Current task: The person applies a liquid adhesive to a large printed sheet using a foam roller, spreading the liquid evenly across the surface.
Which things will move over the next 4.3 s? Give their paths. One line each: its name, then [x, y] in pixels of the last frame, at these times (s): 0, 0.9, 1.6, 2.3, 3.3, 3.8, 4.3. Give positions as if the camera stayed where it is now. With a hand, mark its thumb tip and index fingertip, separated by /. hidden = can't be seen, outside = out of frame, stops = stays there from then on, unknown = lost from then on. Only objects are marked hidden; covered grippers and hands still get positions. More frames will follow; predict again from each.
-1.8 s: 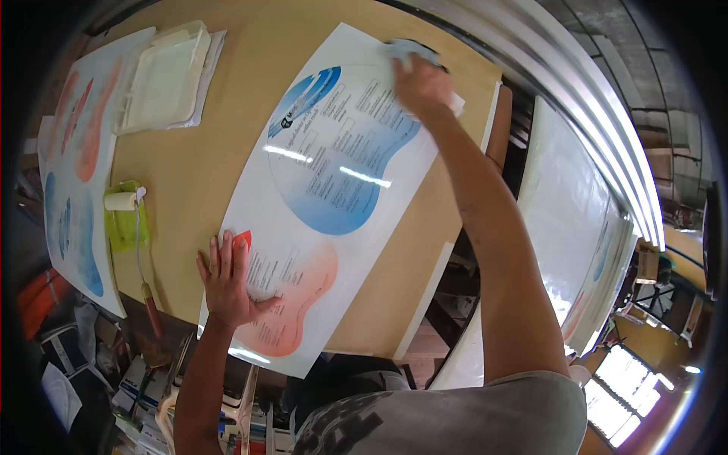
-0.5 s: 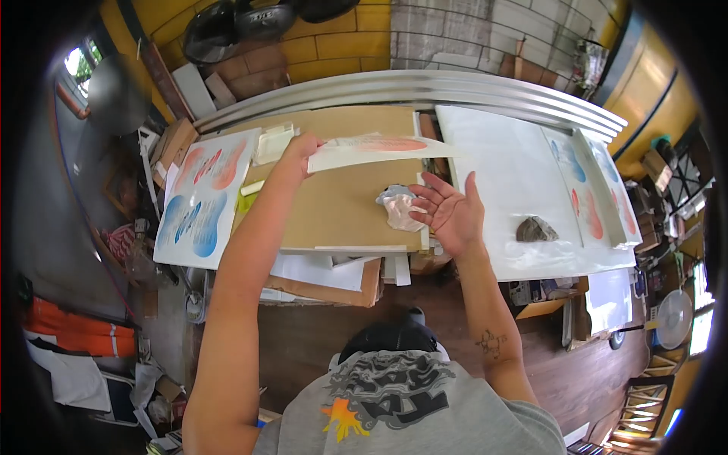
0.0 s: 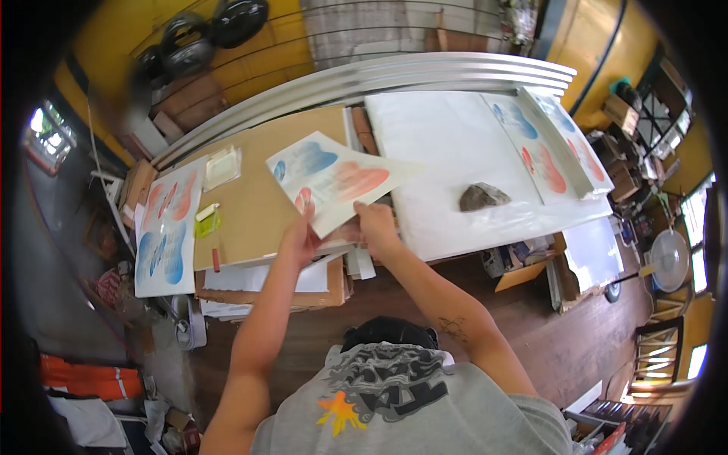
folded glossy printed sheet: [332, 179] [386, 205] [400, 179] [531, 150] [530, 153] [534, 152] [527, 144]
left hand: [310, 201]/[318, 205] [405, 282]/[408, 284] [390, 230]/[380, 223] [536, 188]/[524, 177] [527, 168]/[518, 164] [533, 163]/[528, 167] [535, 160]/[531, 169]
right hand: [354, 202]/[346, 210] [433, 244]/[427, 253] [473, 184]/[465, 187] [566, 193]/[563, 198] [572, 202]/[575, 207] [573, 190]/[568, 198] [578, 188]/[568, 197]

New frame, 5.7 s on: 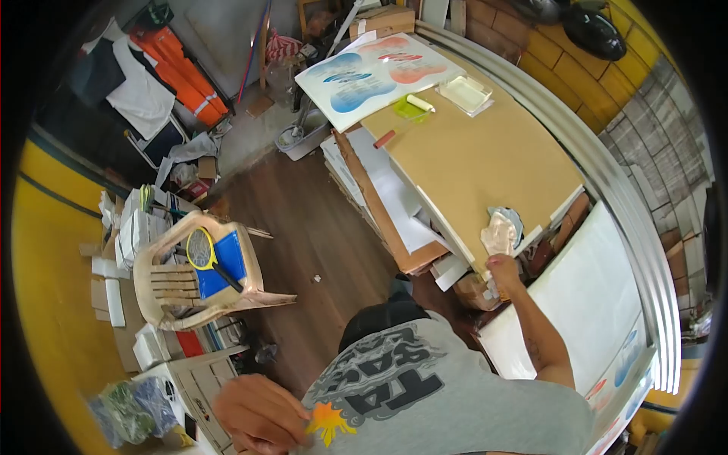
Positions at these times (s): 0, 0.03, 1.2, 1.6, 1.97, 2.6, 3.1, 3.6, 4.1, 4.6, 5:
large glossy printed sheet with white back: [375, 74] [375, 74] [375, 74] [372, 70] [372, 64] [372, 7] outside [466, 51] [493, 122] [501, 192] [505, 185]
bunched wiping cloth: [502, 232] [503, 231] [482, 220] [466, 213] [468, 212] [552, 302] [546, 340] [541, 345] stops
left hand: outside/[291, 448] [264, 442]/[266, 422] [328, 114]/[350, 105] [326, 110]/[337, 106] [328, 88]/[335, 83] outside unknown
right hand: [486, 265]/[487, 262] [488, 258]/[490, 254] [471, 204]/[481, 206] [457, 198]/[464, 199] [459, 198]/[466, 199] [543, 291]/[555, 303] [543, 324]/[563, 337] [476, 212]/[464, 214] [487, 199]/[489, 198] [525, 259]/[531, 261] [536, 218]/[555, 213]

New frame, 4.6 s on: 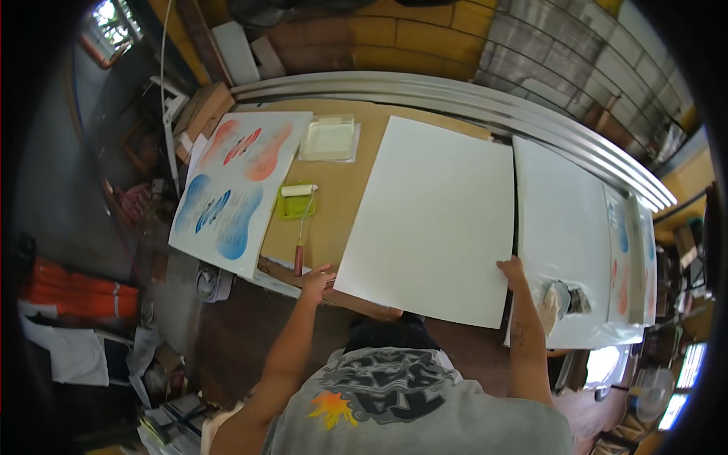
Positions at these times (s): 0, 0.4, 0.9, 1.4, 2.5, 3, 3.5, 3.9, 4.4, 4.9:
large glossy printed sheet with white back: [432, 216] [433, 209] [415, 188] [407, 184] [410, 191] stops
bunched wiping cloth: [554, 305] [554, 305] [554, 305] [554, 305] [553, 295] [476, 227] [431, 248] [440, 227] [450, 163] [452, 139]
left hand: [332, 271]/[326, 263] [350, 268]/[346, 251] [359, 243]/[347, 236] [393, 292]/[392, 255] [394, 292]/[388, 244] [395, 290]/[383, 244] [409, 276]/[398, 225] [407, 278]/[399, 226] unknown
right hand: [496, 261]/[501, 255] [491, 236]/[502, 213] [394, 235]/[409, 205] [431, 254]/[428, 251] [552, 303]/[557, 306] [484, 251]/[485, 228] [432, 268]/[425, 250] [438, 242]/[434, 225] [448, 173]/[445, 159] [450, 146]/[447, 137]

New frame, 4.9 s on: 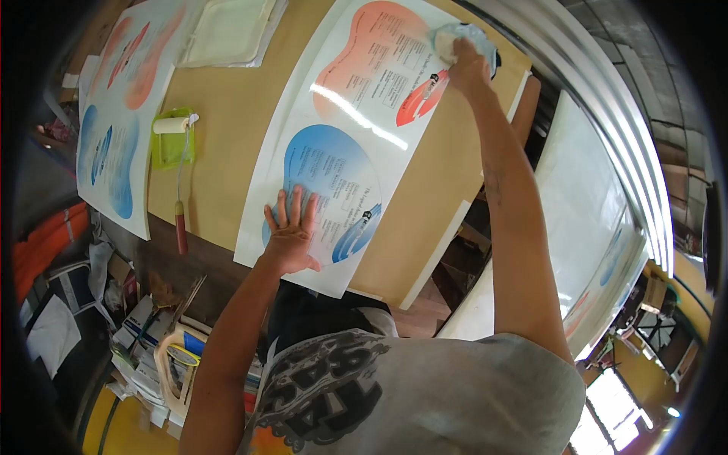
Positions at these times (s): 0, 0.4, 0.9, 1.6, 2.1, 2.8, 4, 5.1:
large glossy printed sheet with white back: [347, 131] [347, 131] [347, 131] [391, 264] [398, 168] [371, 164] [366, 173] [223, 151]
bunched wiping cloth: [464, 48] [356, 250] [452, 290] [503, 312] stops
right hand: [455, 60]/[456, 43] [358, 279]/[343, 259] [453, 326]/[464, 305] [461, 370]/[455, 329] [453, 284]/[467, 266] [434, 260]/[451, 244] [420, 268]/[440, 264] [169, 219]/[188, 216]

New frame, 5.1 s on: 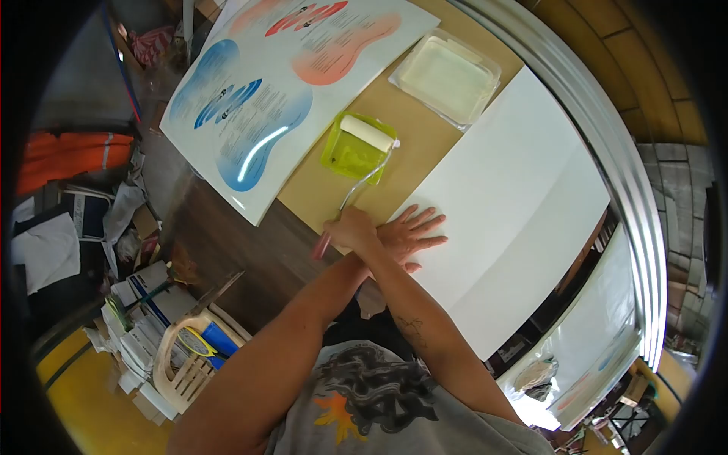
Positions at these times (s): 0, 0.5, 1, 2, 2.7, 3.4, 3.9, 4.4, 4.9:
foam roller with red handle: [358, 185] [377, 172] [410, 177] [416, 184] [441, 152] [437, 160] [438, 183] [555, 199] [490, 116]
small lime green plastic tray: [358, 148] [358, 148] [358, 148] [358, 148] [375, 129] [376, 132] [359, 142] [327, 155] [338, 144]
left hand: [418, 266]/[446, 239] [421, 269]/[446, 238] [424, 261]/[440, 229] [417, 266]/[431, 239] unknown
right hand: [325, 224]/[341, 229] [350, 204]/[348, 205] [408, 223]/[408, 219] [428, 235]/[434, 236] [464, 188]/[456, 193] [455, 204]/[454, 210] [458, 236]/[460, 229] [542, 269]/[552, 237] [503, 173]/[504, 155]

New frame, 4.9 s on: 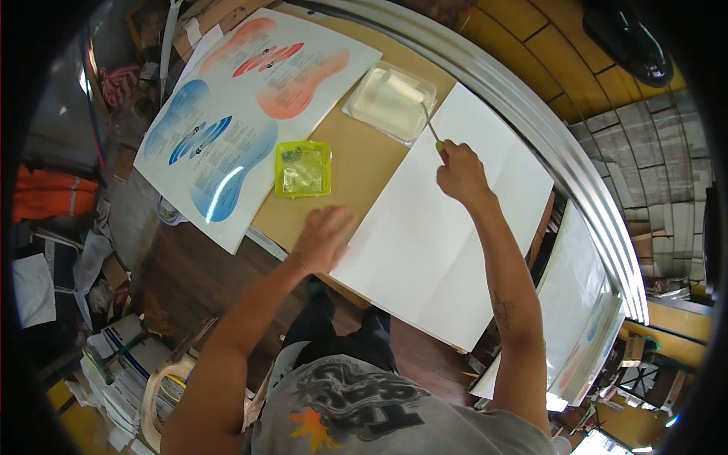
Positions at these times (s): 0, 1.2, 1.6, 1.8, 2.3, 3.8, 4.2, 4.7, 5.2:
foam roller with red handle: [430, 125] [403, 131] [405, 139] [411, 143] [490, 170] [541, 173] [540, 178] [541, 170] [551, 228]
left hand: [342, 242]/[352, 212] [366, 258]/[372, 226] [366, 258]/[373, 227] [367, 259]/[373, 228] [373, 260]/[379, 229] [424, 240]/[434, 205] [424, 240]/[434, 205] unknown
right hand: [447, 167]/[446, 153] [413, 156]/[414, 159] [417, 176]/[411, 171] [419, 183]/[409, 175] [482, 215]/[478, 201] [534, 193]/[532, 193] [532, 198]/[535, 195] [533, 188]/[531, 189] [544, 249]/[545, 245]

